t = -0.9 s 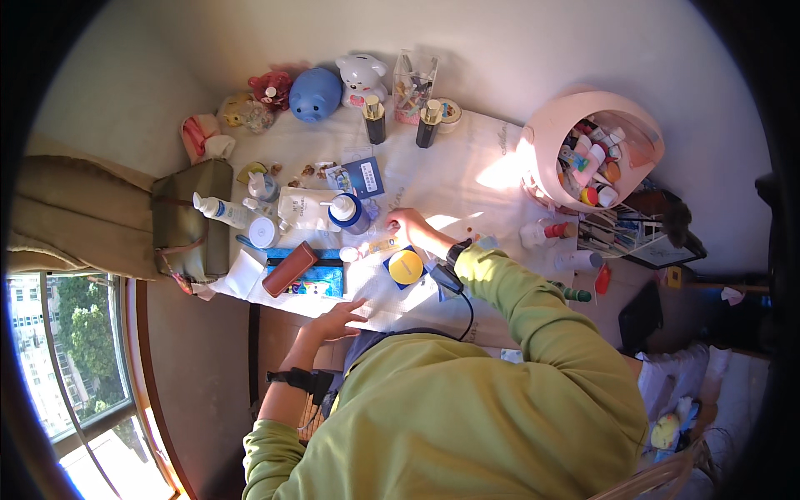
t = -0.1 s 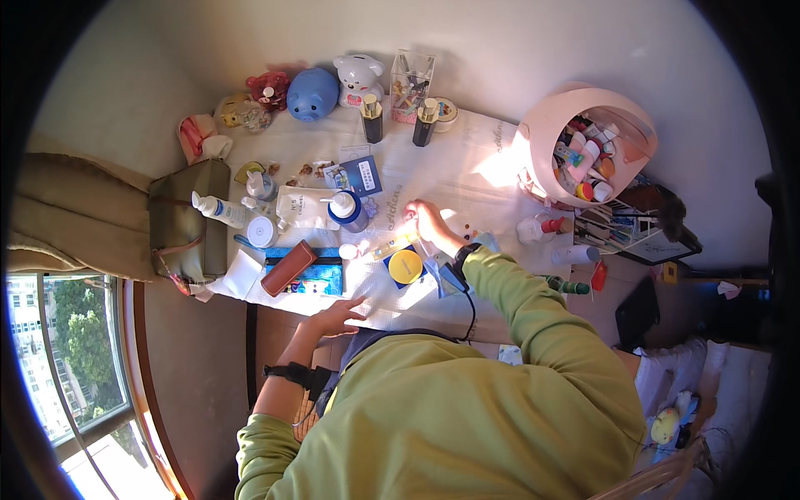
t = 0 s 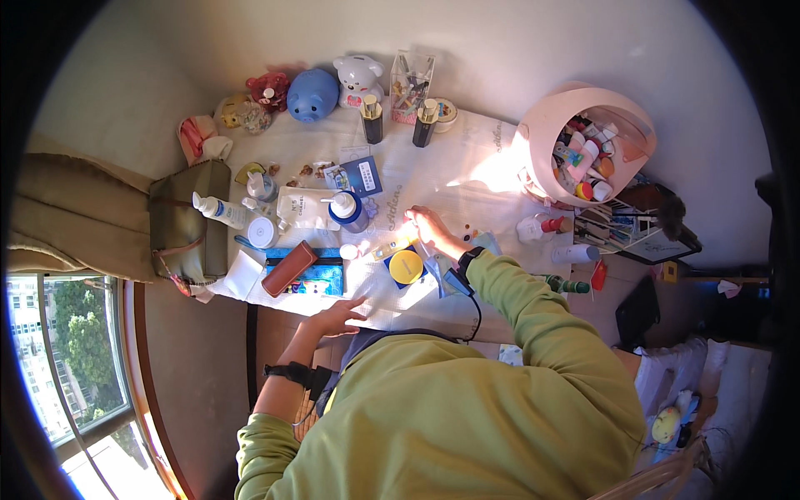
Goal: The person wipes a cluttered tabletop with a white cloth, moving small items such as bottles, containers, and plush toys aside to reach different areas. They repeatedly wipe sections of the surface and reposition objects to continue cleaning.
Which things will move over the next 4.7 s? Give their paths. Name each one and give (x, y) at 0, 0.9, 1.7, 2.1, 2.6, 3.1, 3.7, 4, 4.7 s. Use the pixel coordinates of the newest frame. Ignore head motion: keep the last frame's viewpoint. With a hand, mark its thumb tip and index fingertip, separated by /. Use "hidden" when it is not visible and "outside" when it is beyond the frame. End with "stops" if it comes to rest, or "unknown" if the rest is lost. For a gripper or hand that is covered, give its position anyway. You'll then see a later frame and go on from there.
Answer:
crumpled white wipe: (411, 216) (437, 199) (518, 338) (545, 435) (557, 465) (568, 466) (581, 429) (585, 426) hidden
left hand: (356, 333)/(365, 323) (357, 331)/(365, 321) (375, 320)/(383, 316) (454, 347)/(457, 345) (563, 389)/(566, 389) (616, 392)/(617, 393) (619, 416)/(620, 412) (617, 419)/(617, 415) (587, 436)/(584, 435)
right hand: (411, 217)/(407, 219) (431, 192)/(431, 188) (530, 347)/(538, 338) (552, 442)/(556, 439) (565, 469)/(564, 470) (574, 468)/(572, 471) (583, 437)/(580, 440) (570, 437)/(569, 437) (588, 428)/(586, 429)

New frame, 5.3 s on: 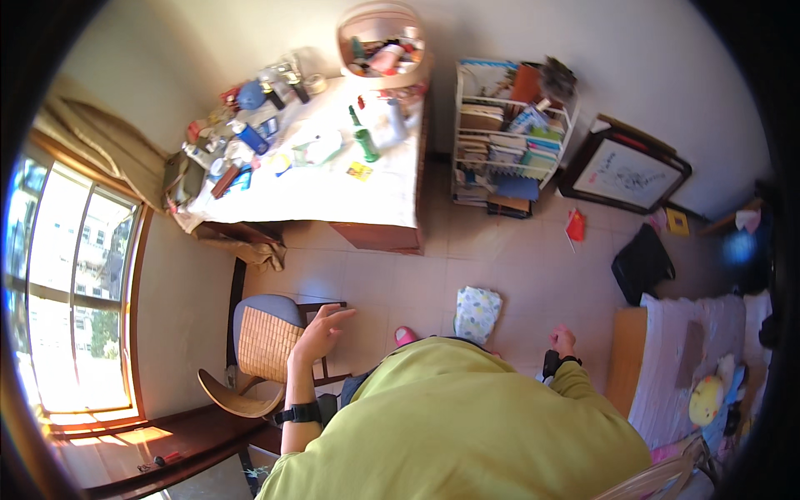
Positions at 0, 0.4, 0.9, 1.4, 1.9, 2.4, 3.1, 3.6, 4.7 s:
pale green wet wipes pack: (322, 149) (322, 149) (322, 149) (322, 155) (325, 174) (338, 176) (318, 167) hidden hidden
small clear bottle with yellow cap: (280, 155) (280, 155) (280, 155) (280, 155) (280, 155) (280, 155) (280, 155) (280, 155) (299, 139)
left hand: (334, 335)/(352, 312) (283, 316)/(286, 296) (247, 247)/(247, 230) (239, 199)/(244, 189) (268, 180)/(277, 171) (311, 171)/(311, 171) (263, 179)/(270, 176) (245, 180)/(252, 176) (246, 133)/(247, 127)
right hand: (553, 328)/(557, 321) (467, 253)/(470, 239) (363, 193)/(357, 183) (332, 180)/(327, 155) (328, 204)/(336, 178) (347, 201)/(352, 182) (344, 142)/(348, 138) (305, 158)/(300, 150) (301, 142)/(296, 136)

